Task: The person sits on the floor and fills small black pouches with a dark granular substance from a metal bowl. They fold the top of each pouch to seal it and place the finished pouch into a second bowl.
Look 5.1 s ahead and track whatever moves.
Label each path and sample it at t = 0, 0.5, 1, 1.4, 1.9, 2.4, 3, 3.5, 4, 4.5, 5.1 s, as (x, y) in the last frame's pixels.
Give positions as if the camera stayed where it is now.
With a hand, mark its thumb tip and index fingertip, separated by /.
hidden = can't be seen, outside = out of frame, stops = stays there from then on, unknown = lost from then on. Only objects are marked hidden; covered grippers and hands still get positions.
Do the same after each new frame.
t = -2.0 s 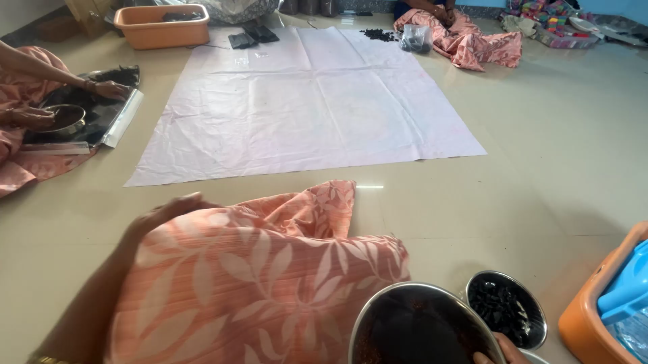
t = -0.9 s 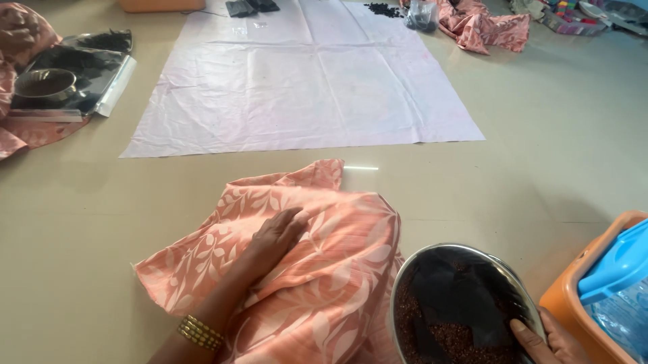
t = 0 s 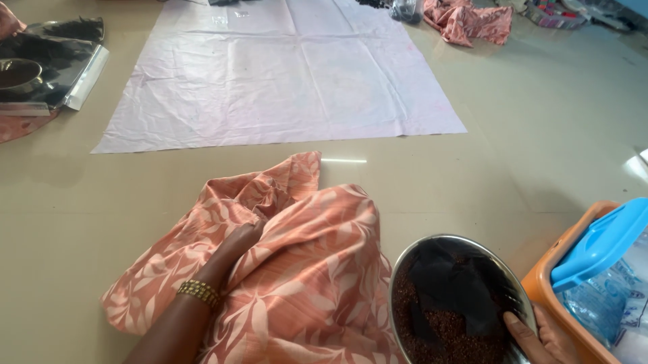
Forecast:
pink leaf-patterned cloth: (263, 263) (263, 268) (262, 265) (253, 266) (245, 273) (230, 288) (222, 297) (196, 286) stops
large steel bowl of brown granules: (462, 306) (436, 302) (328, 326) (350, 322) (380, 311) (372, 312) (351, 307) (335, 302) (320, 299) stops
left hand: (261, 223)/(256, 234) (255, 235)/(254, 237) (251, 244)/(251, 240) (234, 237)/(234, 243) (213, 266)/(216, 254) (186, 289)/(188, 275) (166, 297)/(166, 312) (267, 285)/(263, 258) (273, 291)/(273, 260) (300, 302)/(305, 289) (303, 302)/(304, 287)
right hand: (510, 317)/(509, 295) (474, 300)/(469, 281) (377, 300)/(373, 283) (388, 301)/(382, 291) (423, 303)/(419, 285) (413, 300)/(410, 289) (384, 300)/(383, 296) (364, 301)/(372, 291) (323, 300)/(331, 276) (323, 303)/(327, 284) (343, 299)/(341, 291)

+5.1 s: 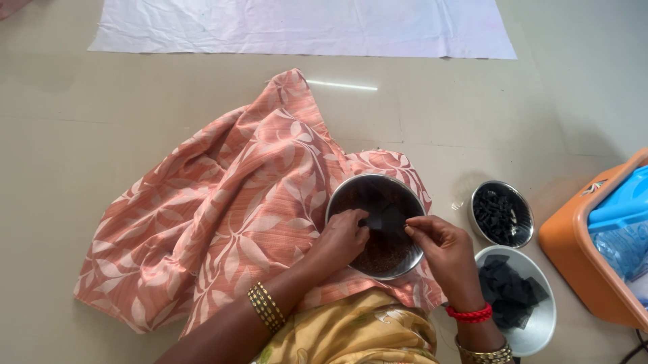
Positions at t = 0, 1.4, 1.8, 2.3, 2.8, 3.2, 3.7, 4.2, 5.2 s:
small black pouch piece: (386, 221) (382, 222) (381, 226) (373, 232) (375, 238) (375, 239) (379, 240) (384, 237) (385, 231)
left hand: (366, 229)/(364, 214) (375, 230)/(374, 217) (376, 225)/(376, 217) (363, 223)/(372, 221) (365, 228)/(376, 227) (368, 232)/(380, 231) (369, 232)/(381, 231) (375, 235)/(386, 239) (375, 227)/(379, 227)
right hand: (410, 230)/(408, 223) (403, 226)/(401, 211) (393, 228)/(394, 219) (384, 265)/(385, 265) (393, 244)/(388, 235) (392, 239)/(383, 227) (402, 244)/(397, 229) (394, 247)/(390, 239) (398, 238)/(396, 224)

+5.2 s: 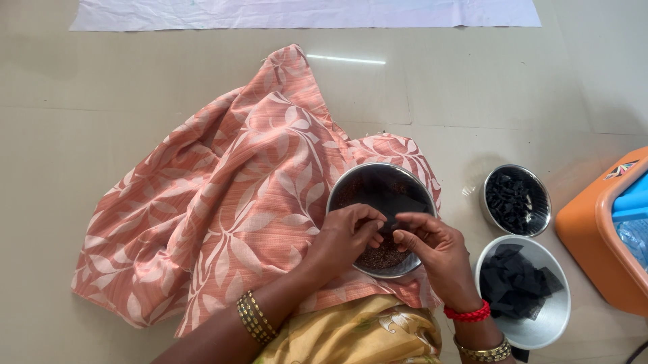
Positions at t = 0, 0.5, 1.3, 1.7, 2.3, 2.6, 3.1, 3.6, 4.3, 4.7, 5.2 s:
left hand: (378, 223)/(382, 222) (383, 230)/(386, 221) (387, 227)/(388, 207) (387, 228)/(390, 225) (388, 226)/(386, 222) (384, 224)/(386, 222) (386, 235)/(384, 230) (382, 235)/(379, 227) (386, 237)/(380, 228) (386, 240)/(378, 227) (393, 245)/(387, 236)
right hand: (403, 234)/(401, 218) (395, 235)/(390, 228) (401, 227)/(396, 213) (400, 228)/(395, 219) (397, 227)/(394, 221) (397, 233)/(394, 226) (394, 235)/(390, 228) (394, 248)/(384, 220) (395, 235)/(396, 236) (402, 246)/(398, 236) (406, 228)/(404, 249)

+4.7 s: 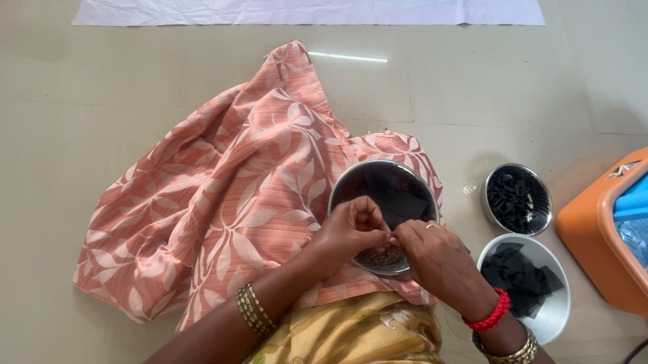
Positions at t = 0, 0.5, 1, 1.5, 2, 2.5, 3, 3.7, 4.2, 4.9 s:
small black pouch piece: (392, 236) (395, 231) (384, 225) (407, 231) (400, 229) (404, 227) (402, 231) (527, 197) hidden hidden
left hand: (388, 237)/(380, 225) (395, 242)/(389, 234) (386, 229)/(375, 219) (407, 235)/(403, 231) (396, 228)/(395, 233) (383, 219)/(387, 201) (395, 235)/(398, 232) (354, 201)/(356, 192) (351, 195)/(351, 189) (376, 211)/(368, 191)
right hand: (403, 244)/(399, 233) (407, 226)/(405, 246) (406, 249)/(388, 213) (408, 235)/(407, 250) (403, 239)/(409, 237) (413, 228)/(408, 248) (407, 233)/(407, 237) (526, 188)/(529, 195) (362, 238)/(360, 212) (386, 213)/(386, 204)

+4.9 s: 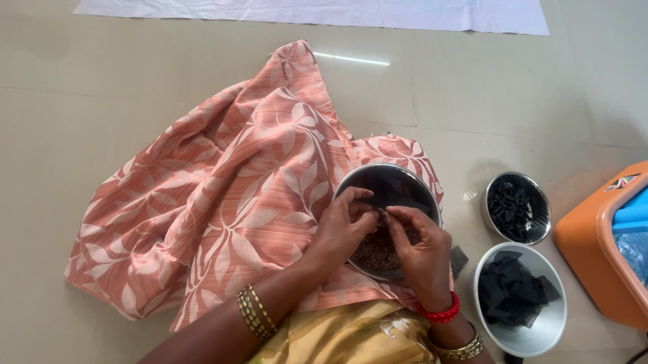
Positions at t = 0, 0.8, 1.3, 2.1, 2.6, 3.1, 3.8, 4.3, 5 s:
small black pouch piece: (381, 215) (383, 216) (379, 218) (370, 224) (381, 233) (383, 235) (383, 237) (381, 233) (381, 230)
left hand: (379, 216)/(371, 195) (369, 211)/(374, 198) (373, 207)/(377, 205) (363, 215)/(370, 211) (376, 230)/(385, 225) (376, 230)/(386, 226) (378, 229)/(386, 227) (377, 224)/(383, 220) (376, 220)/(373, 219)
right hand: (389, 219)/(389, 209) (390, 215)/(393, 209) (393, 218)/(391, 217) (391, 252)/(385, 247) (396, 239)/(391, 229) (403, 238)/(397, 227) (393, 235)/(396, 230) (381, 254)/(384, 235) (392, 248)/(389, 240)

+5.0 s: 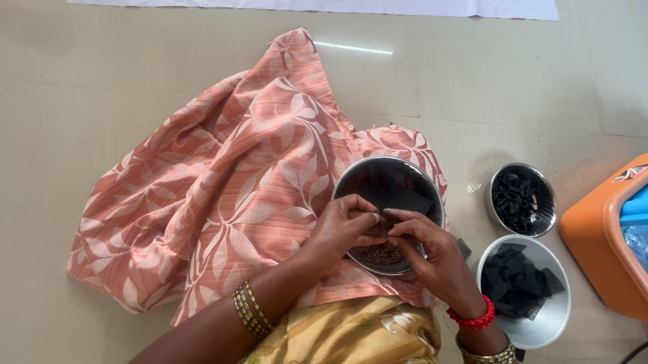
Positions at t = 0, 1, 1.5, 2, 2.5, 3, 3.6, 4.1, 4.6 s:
small black pouch piece: (383, 224) (397, 219) (394, 223) (393, 224) (401, 223) (403, 227) (397, 224) (393, 227) (393, 231)
left hand: (378, 214)/(376, 213) (383, 214)/(388, 221) (386, 218)/(387, 221) (386, 226)/(389, 218) (391, 228)/(389, 210) (398, 227)/(399, 216) (394, 225)/(388, 219) (391, 229)/(388, 225) (388, 227)/(385, 219)
right hand: (395, 243)/(391, 234) (409, 219)/(412, 215) (408, 221)/(415, 205) (399, 234)/(394, 221) (412, 229)/(402, 220) (408, 229)/(403, 220) (404, 226)/(397, 220) (403, 235)/(398, 225) (402, 237)/(398, 213)

